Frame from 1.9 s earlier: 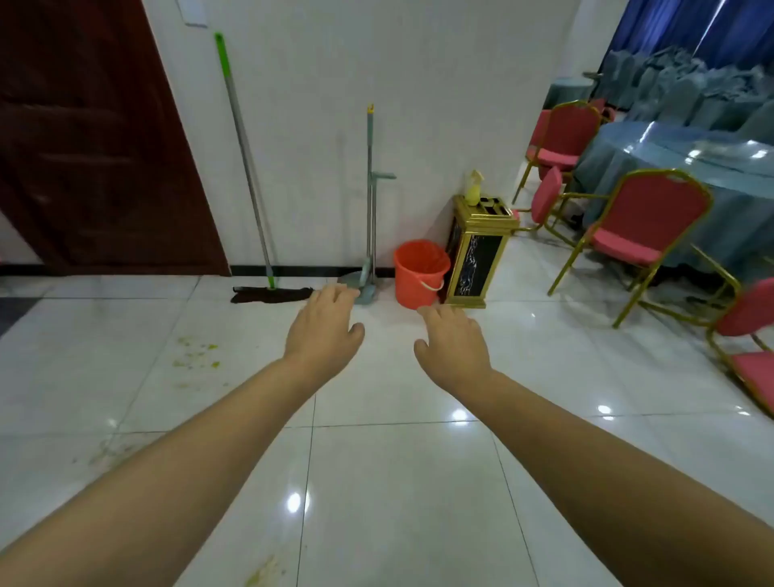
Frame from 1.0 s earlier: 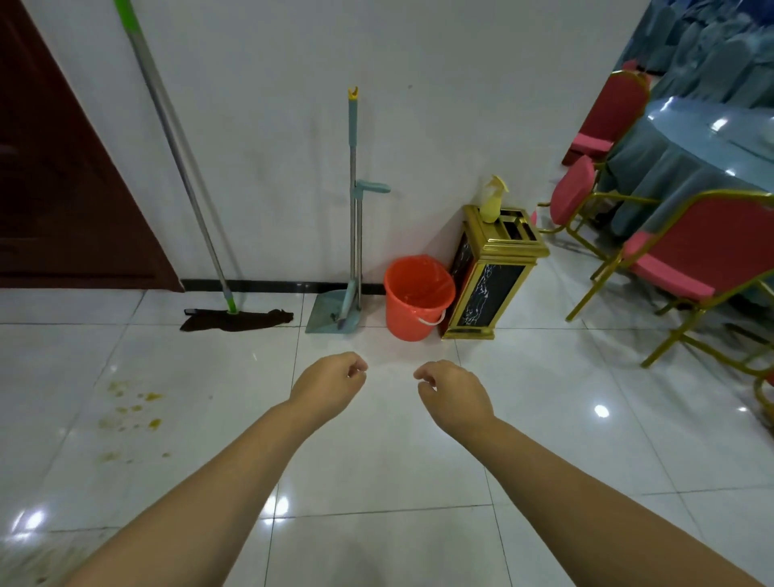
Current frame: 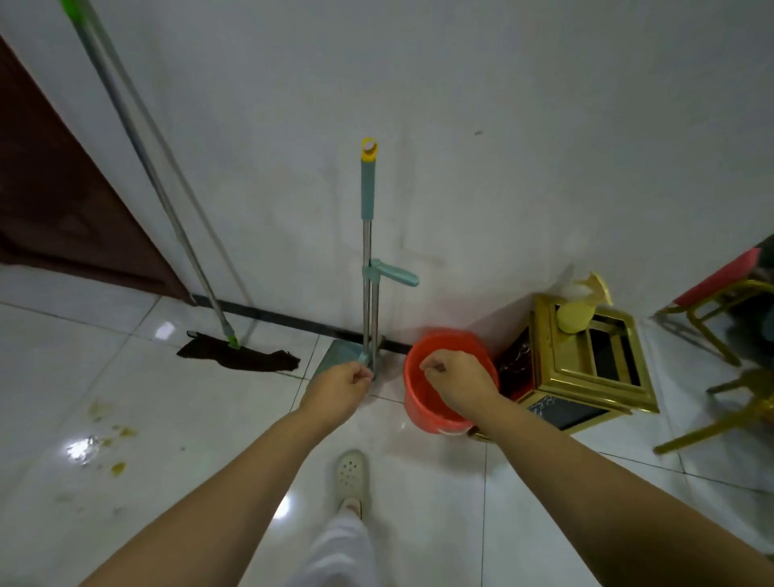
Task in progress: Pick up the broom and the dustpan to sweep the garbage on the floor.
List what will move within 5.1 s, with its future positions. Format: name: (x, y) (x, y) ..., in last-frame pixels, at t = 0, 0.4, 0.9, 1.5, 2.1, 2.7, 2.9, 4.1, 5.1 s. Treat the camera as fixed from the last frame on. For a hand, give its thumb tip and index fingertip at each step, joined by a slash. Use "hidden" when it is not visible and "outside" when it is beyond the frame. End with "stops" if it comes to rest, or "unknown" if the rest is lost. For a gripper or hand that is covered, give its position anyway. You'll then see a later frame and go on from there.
teal broom with yellow-tipped handle: (366, 272) (366, 272) (367, 288) (319, 302) (223, 380) (104, 483) (31, 532) outside outside
teal long-handled dustpan: (345, 357) (345, 357) (359, 284) (370, 308) (263, 432) outside outside outside outside
left hand: (366, 377)/(372, 376) (362, 266)/(369, 268) (359, 243)/(354, 232) (350, 288)/(334, 289) (267, 370)/(268, 386) (89, 552)/(96, 549) outside outside outside
right hand: (431, 367)/(421, 370) (408, 250)/(399, 252) (361, 218)/(361, 216) (318, 239)/(320, 235) (197, 342)/(204, 334) outside/(13, 574) outside outside outside

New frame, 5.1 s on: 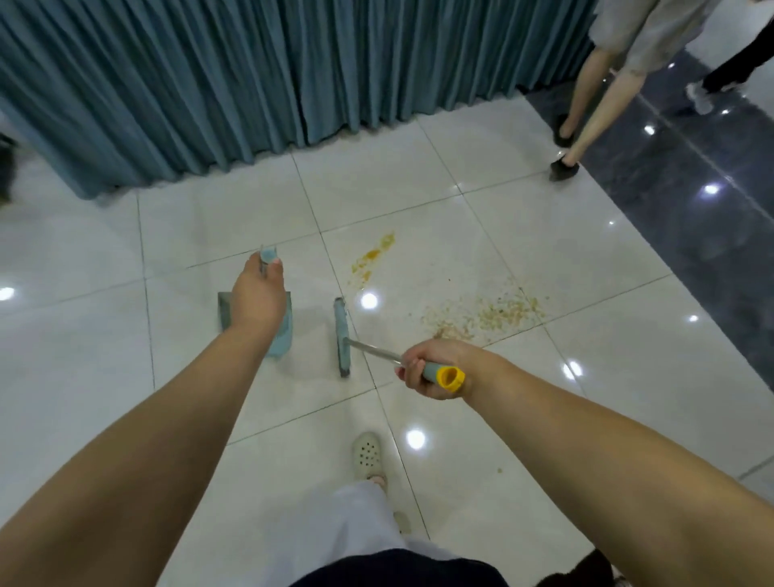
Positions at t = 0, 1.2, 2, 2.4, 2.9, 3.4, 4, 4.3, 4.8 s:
teal broom with yellow-tipped handle: (385, 355) (419, 297) (533, 275) (513, 304) (559, 283) (498, 242) (458, 183) (486, 190) (500, 184)
teal long-handled dustpan: (273, 327) (318, 286) (408, 268) (420, 275) (443, 264) (411, 218) (365, 157) (381, 150) (406, 132)
left hand: (270, 257)/(269, 258) (300, 263)/(290, 265) (387, 240)/(380, 247) (396, 242)/(395, 252) (417, 235)/(421, 242) (386, 187)/(392, 198) (354, 125)/(351, 135) (373, 120)/(372, 127) (399, 113)/(400, 120)
right hand: (403, 367)/(400, 365) (435, 295)/(438, 293) (547, 280)/(545, 281) (528, 309)/(532, 306) (575, 291)/(579, 290) (508, 249)/(512, 246) (470, 185)/(472, 182) (504, 192)/(502, 191) (517, 187)/(518, 183)

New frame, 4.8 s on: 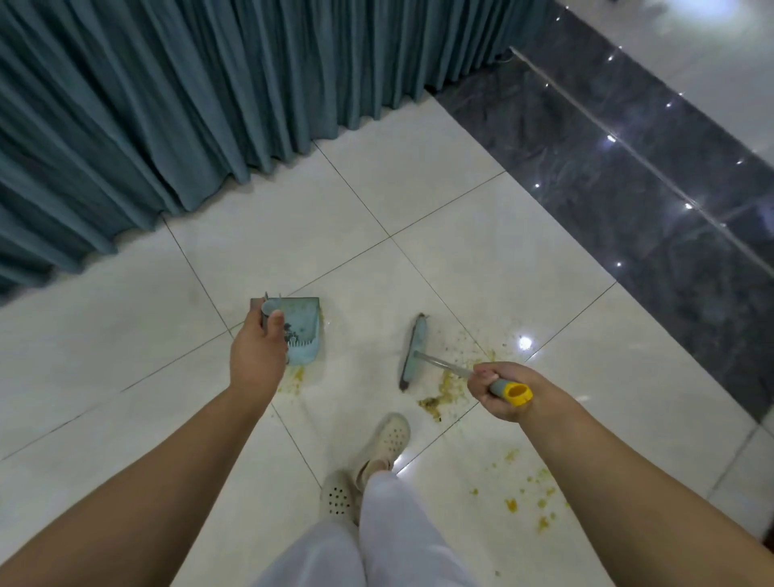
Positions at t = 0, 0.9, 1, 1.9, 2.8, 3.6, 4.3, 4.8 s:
teal broom with yellow-tipped handle: (450, 367) (479, 267) (494, 273) (496, 199) (536, 216) (570, 155) (626, 188) (647, 210)
teal long-handled dustpan: (294, 330) (371, 224) (391, 217) (439, 150) (477, 131) (523, 109) (598, 121) (645, 127)
left hand: (273, 310)/(279, 309) (366, 202)/(356, 202) (385, 196)/(375, 195) (432, 124)/(430, 132) (481, 107)/(479, 116) (531, 85)/(523, 94) (612, 100)/(603, 106) (660, 104)/(655, 114)
right hand: (474, 371)/(474, 366) (499, 268)/(498, 270) (515, 275)/(513, 277) (510, 212)/(512, 207) (557, 229)/(556, 225) (583, 167)/(584, 164) (638, 203)/(639, 197) (657, 224)/(659, 220)

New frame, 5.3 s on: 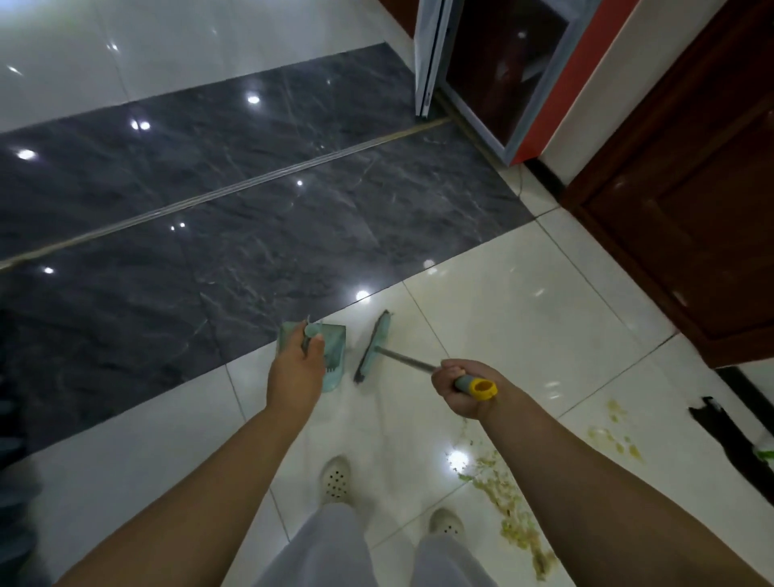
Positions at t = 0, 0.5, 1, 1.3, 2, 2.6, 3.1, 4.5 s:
teal broom with yellow-tipped handle: (416, 363) (435, 341) (529, 437) (574, 538) (535, 560) outside outside (517, 296)
teal long-handled dustpan: (328, 353) (321, 302) (433, 345) (477, 393) (492, 434) (516, 505) (546, 520) (460, 223)
yellowish-brown crumb garbage: (510, 511) (510, 511) (510, 511) (510, 513) (537, 540) stops
left hand: (314, 332)/(312, 324) (338, 300)/(335, 290) (432, 334)/(429, 323) (480, 380)/(475, 362) (500, 416)/(487, 396) (541, 480)/(524, 447) (561, 488)/(551, 462) (468, 210)/(463, 219)
right hand: (441, 365)/(442, 366) (469, 347)/(463, 347) (560, 460)/(551, 455) (615, 577)/(604, 561) outside outside outside (530, 311)/(528, 310)

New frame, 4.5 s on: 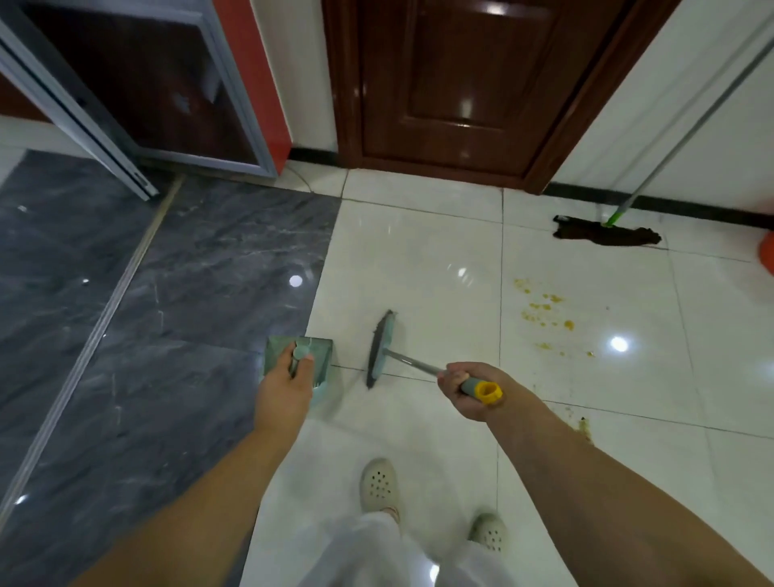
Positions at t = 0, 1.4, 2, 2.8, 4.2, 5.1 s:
teal broom with yellow-tipped handle: (422, 366) (656, 389) outside outside outside (720, 580)
teal long-handled dustpan: (311, 366) (562, 304) (680, 337) (706, 296) (763, 324) (704, 434)
yellowish-brown crumb garbage: (583, 427) (583, 427) (597, 442) (703, 414) (703, 414) (686, 488)
left hand: (307, 352)/(308, 352) (574, 281)/(557, 278) (693, 313)/(671, 306) (722, 282)/(701, 277) outside/(769, 298) (723, 408)/(709, 390)
right hand: (445, 369)/(442, 370) (680, 408)/(673, 404) outside outside outside outside

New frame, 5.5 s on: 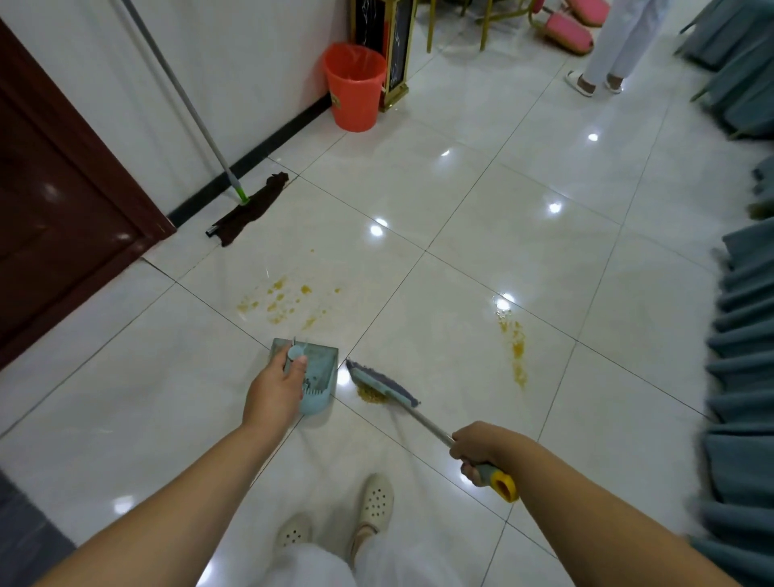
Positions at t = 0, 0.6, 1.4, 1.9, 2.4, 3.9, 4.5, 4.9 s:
teal broom with yellow-tipped handle: (434, 428) (389, 446) (397, 448) (362, 472) (363, 476) (348, 509) (330, 514) (345, 505)
teal long-handled dustpan: (311, 376) (264, 430) (289, 455) (291, 457) (284, 468) (258, 499) (242, 506) (231, 512)
yellowish-brown crumb garbage: (370, 392) (332, 407) (320, 417) (304, 438) (289, 459) (269, 488) (247, 491) (238, 498)
left hand: (299, 353)/(299, 341) (246, 407)/(255, 391) (274, 440)/(286, 416) (277, 433)/(292, 414) (271, 448)/(286, 426) (242, 457)/(256, 443) (222, 466)/(236, 448) (202, 478)/(219, 459)
right hand: (459, 456)/(457, 461) (403, 472)/(405, 479) (402, 475)/(406, 488) (376, 504)/(378, 508) (383, 515)/(382, 514) (377, 547)/(383, 536) (354, 548)/(357, 555) (372, 538)/(377, 533)

